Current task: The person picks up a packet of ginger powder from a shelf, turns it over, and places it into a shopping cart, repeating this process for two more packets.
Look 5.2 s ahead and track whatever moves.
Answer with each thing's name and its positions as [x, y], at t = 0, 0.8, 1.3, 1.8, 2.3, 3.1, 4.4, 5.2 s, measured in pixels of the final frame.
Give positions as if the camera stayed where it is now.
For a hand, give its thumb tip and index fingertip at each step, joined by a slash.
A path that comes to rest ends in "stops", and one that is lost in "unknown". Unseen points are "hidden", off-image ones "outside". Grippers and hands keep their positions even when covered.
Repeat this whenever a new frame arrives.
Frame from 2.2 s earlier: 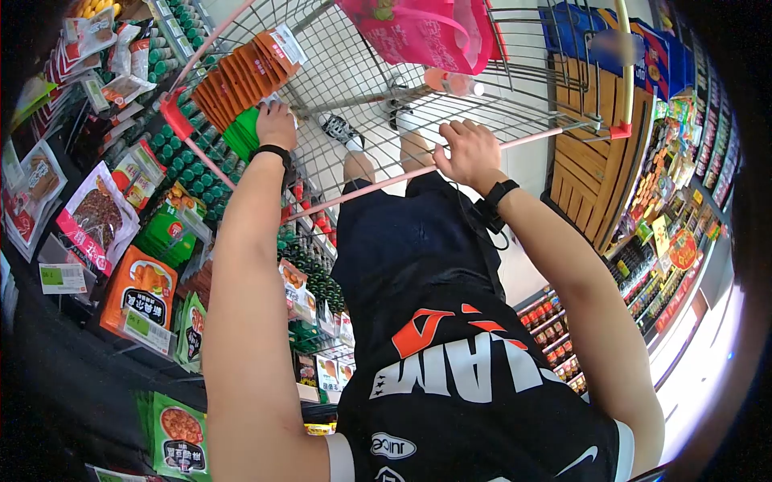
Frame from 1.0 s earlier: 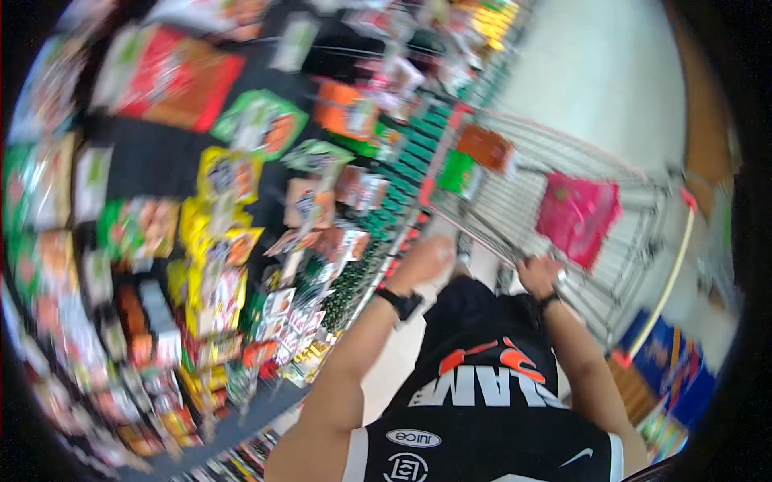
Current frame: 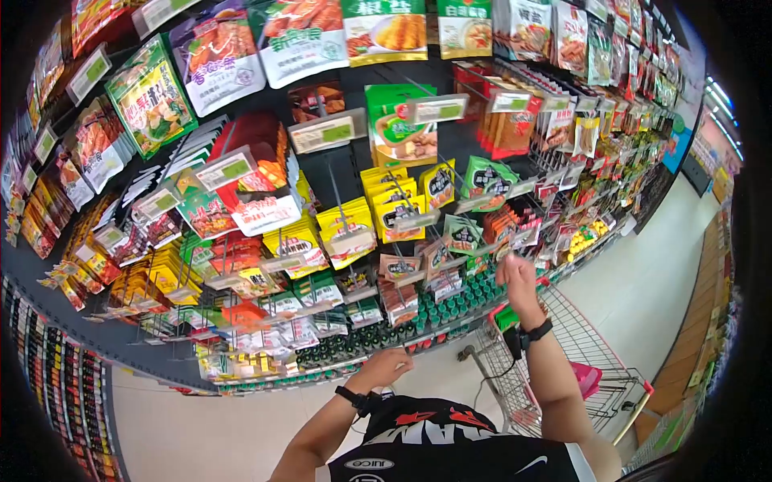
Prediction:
green ginger powder packet: [403, 128] [407, 129] [434, 151] [476, 221] [450, 366] [489, 329] [500, 335] [534, 375]
left hand: [410, 367]/[409, 364] [346, 364]/[343, 361] [361, 362]/[358, 359] [412, 368]/[409, 366] [463, 353]/[465, 326] [477, 343]/[482, 331] [492, 355]/[490, 346] [517, 378]/[505, 374]
right hand: [504, 259]/[502, 277] [445, 157]/[427, 168] [461, 168]/[450, 157] [514, 239]/[499, 224] [475, 344]/[466, 328] [500, 339]/[489, 338] [506, 359]/[506, 349] [546, 382]/[548, 375]

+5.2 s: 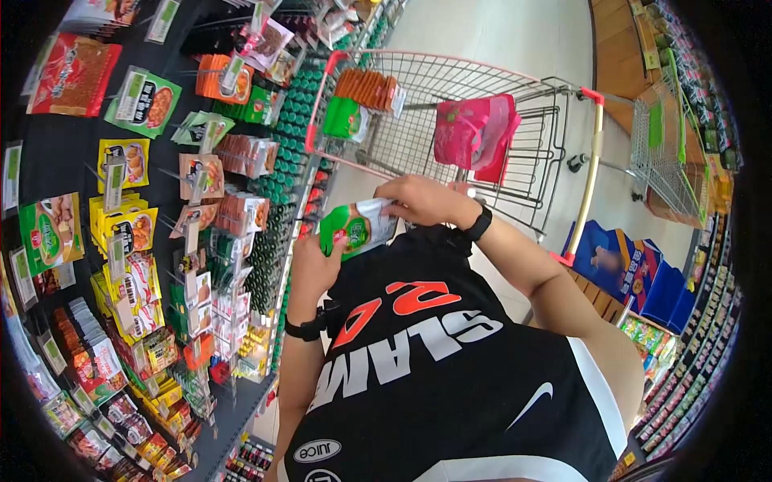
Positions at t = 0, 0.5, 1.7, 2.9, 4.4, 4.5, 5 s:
green ginger powder packet: [358, 228] [348, 151] [350, 114] [351, 115] [349, 121] stops
left hand: [346, 241]/[333, 242] [335, 159]/[331, 151] [360, 119]/[358, 113] [359, 125]/[353, 120] [354, 140]/[373, 130] stops
right hand: [389, 216]/[385, 205] [430, 178]/[437, 158] [418, 194]/[434, 190] [423, 199]/[433, 188] [426, 195]/[436, 197] stops

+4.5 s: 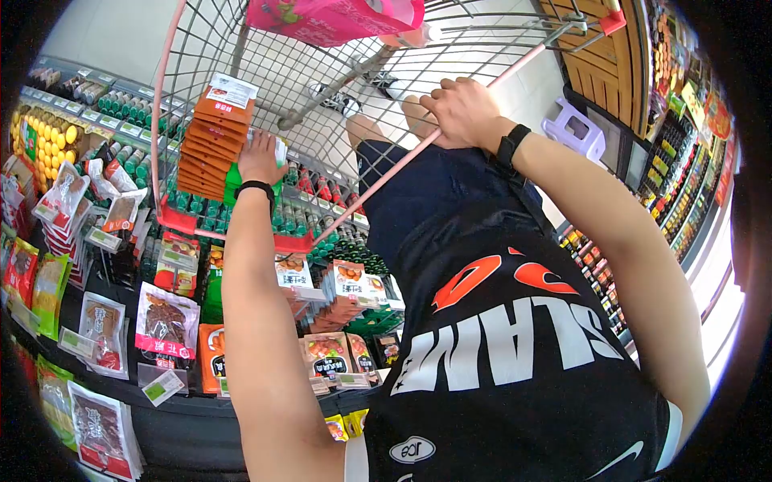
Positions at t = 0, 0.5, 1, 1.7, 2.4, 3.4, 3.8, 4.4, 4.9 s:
left hand: [284, 166]/[271, 134] [283, 165]/[271, 136] [290, 166]/[280, 140] [321, 174]/[301, 162] [469, 238]/[464, 236] [457, 258]/[456, 254] [408, 293]/[404, 288] [416, 280]/[413, 274] [400, 275]/[396, 270]
right hand: [432, 124]/[439, 109] [430, 123]/[437, 109] [432, 124]/[437, 109] [432, 132]/[435, 108] [431, 141]/[434, 110] [299, 86]/[298, 89] [270, 144]/[263, 137] [258, 151]/[244, 140] [275, 96]/[282, 96]

